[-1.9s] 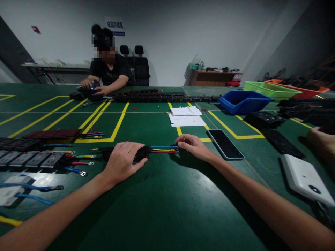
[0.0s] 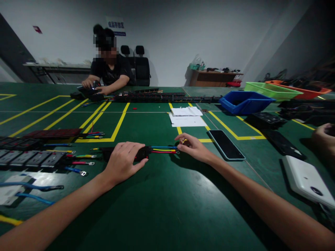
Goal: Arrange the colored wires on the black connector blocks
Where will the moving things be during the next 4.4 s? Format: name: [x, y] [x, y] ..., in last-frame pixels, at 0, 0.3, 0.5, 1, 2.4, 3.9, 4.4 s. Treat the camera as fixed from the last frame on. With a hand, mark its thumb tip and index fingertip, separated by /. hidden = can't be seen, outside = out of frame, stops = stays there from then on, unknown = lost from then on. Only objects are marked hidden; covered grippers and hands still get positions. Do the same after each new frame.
right hand: [177, 146]/[175, 144] [177, 147]/[176, 149] [177, 147]/[175, 145] [176, 148]/[175, 145] [177, 147]/[177, 149] stops

